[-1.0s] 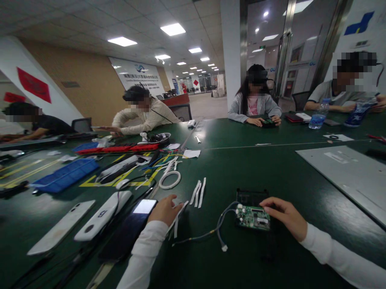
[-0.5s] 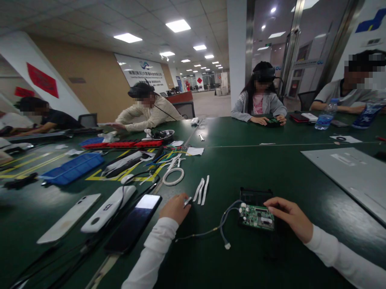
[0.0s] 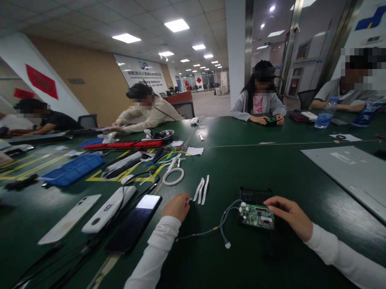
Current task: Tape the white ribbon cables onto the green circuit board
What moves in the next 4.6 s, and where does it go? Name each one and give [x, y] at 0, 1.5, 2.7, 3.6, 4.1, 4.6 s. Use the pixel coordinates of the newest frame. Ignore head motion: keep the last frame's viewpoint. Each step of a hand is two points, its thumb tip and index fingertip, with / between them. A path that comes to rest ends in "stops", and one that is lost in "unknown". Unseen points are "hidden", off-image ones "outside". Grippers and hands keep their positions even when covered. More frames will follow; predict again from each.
bunch of thin white strip scraps: [189, 200] hidden [171, 225] [176, 228] [173, 237] [164, 240]
left hand: [187, 204]/[189, 201] [187, 201]/[188, 202] [172, 211]/[176, 209] [180, 217]/[179, 216] [178, 217]/[181, 214] [174, 221]/[179, 219]

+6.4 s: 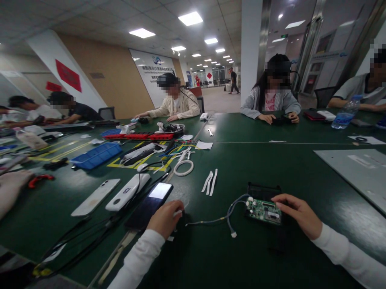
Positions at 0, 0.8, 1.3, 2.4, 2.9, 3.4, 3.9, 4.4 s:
bunch of thin white strip scraps: [179, 214] [183, 210] [183, 210] [159, 236] [165, 237] [167, 235] [164, 238] [162, 238]
left hand: [179, 213]/[183, 211] [180, 212]/[181, 213] [179, 211]/[181, 212] [156, 234]/[157, 235] [155, 240]/[163, 238] [153, 255]/[166, 244] [155, 243]/[159, 239] [150, 245]/[157, 244]

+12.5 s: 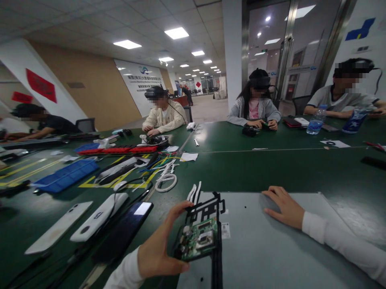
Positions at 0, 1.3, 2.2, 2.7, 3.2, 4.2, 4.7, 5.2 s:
green circuit board in black frame with cable: [199, 238] [251, 210] stops
large gray metal panel: [271, 245] [260, 222] stops
white ribbon strip: [191, 193] [191, 193] [191, 193] [191, 193] [189, 196] [188, 195] [192, 190] [226, 217]
left hand: [185, 270]/[189, 205] [233, 274]/[225, 212] [214, 213]/[214, 194] [184, 195]/[186, 192] [185, 197]/[188, 193] [187, 201]/[187, 194] [191, 198]/[193, 191] [220, 232]/[225, 221]
right hand: [269, 210]/[263, 194] outside/[339, 264] [327, 256]/[313, 219] [286, 208]/[280, 197] [286, 207]/[280, 197] [285, 209]/[280, 199] [284, 209]/[278, 198] [249, 223]/[241, 206]

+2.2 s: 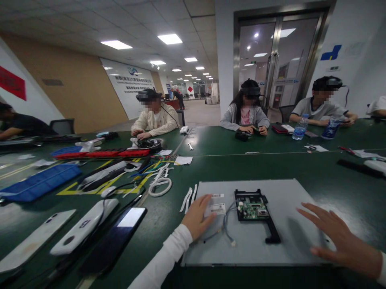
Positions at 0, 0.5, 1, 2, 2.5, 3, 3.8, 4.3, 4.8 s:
white ribbon strip: [185, 200] [185, 200] [186, 198] [185, 198] [191, 191] [226, 214] [232, 229] [230, 219] [228, 215]
left hand: [212, 213]/[212, 195] [181, 198]/[183, 195] [183, 200]/[184, 195] [184, 203]/[184, 196] [190, 199]/[191, 193] [221, 228]/[225, 218] [228, 238]/[232, 228] [222, 227]/[224, 216] [217, 217]/[218, 213]
right hand: [315, 244]/[302, 212] [278, 204]/[273, 196] [278, 204]/[273, 195] [278, 206]/[273, 198] [277, 206]/[271, 196] [247, 219]/[239, 203] [248, 222]/[241, 223] [247, 223]/[241, 223] [246, 225]/[239, 224]

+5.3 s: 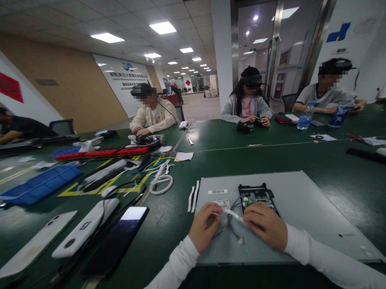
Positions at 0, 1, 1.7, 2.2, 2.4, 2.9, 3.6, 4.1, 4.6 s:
left hand: [220, 219]/[225, 215] [222, 224]/[230, 212] [224, 223]/[231, 213] [224, 224]/[231, 214] [224, 224]/[231, 213] [224, 224]/[231, 213] [193, 202]/[192, 192] [189, 202]/[189, 195] [188, 201]/[189, 195]
right hand: [250, 224]/[244, 224] [248, 224]/[245, 226] [248, 226]/[242, 228] [249, 230]/[241, 228] [249, 230]/[240, 226] [249, 227]/[245, 229] [276, 186]/[270, 174] [284, 182]/[289, 174] [284, 182]/[286, 174]

